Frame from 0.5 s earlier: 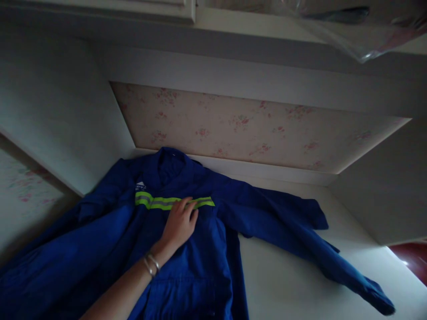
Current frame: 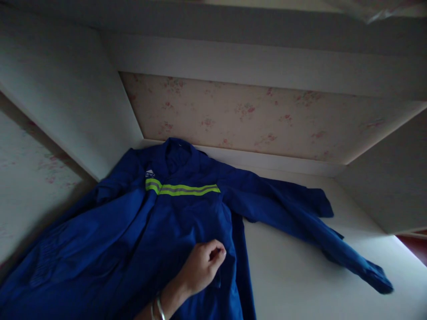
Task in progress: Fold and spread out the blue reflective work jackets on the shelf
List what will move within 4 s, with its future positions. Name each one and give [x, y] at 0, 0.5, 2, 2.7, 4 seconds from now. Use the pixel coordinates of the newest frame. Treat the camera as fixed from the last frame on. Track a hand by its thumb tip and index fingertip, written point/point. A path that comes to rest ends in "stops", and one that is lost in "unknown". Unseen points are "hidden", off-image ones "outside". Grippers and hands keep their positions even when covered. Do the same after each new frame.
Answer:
blue work jacket with reflective stripe: [175, 227] [175, 222] [177, 220] [178, 222] [198, 231]
left hand: [226, 251]/[227, 260] [220, 230]/[214, 238] [224, 231]/[212, 240] [232, 252]/[237, 242] [252, 264]/[257, 252]

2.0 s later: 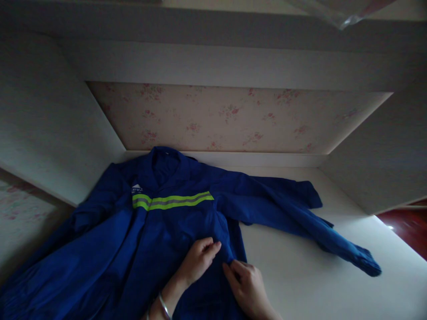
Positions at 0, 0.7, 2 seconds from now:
blue work jacket with reflective stripe: [170, 238] [172, 240] [194, 245]
left hand: [221, 242]/[209, 253] [231, 262]/[235, 250] [251, 280]/[255, 264]
right hand: [225, 265]/[236, 283] [280, 216]/[295, 209] [257, 187]/[269, 176]

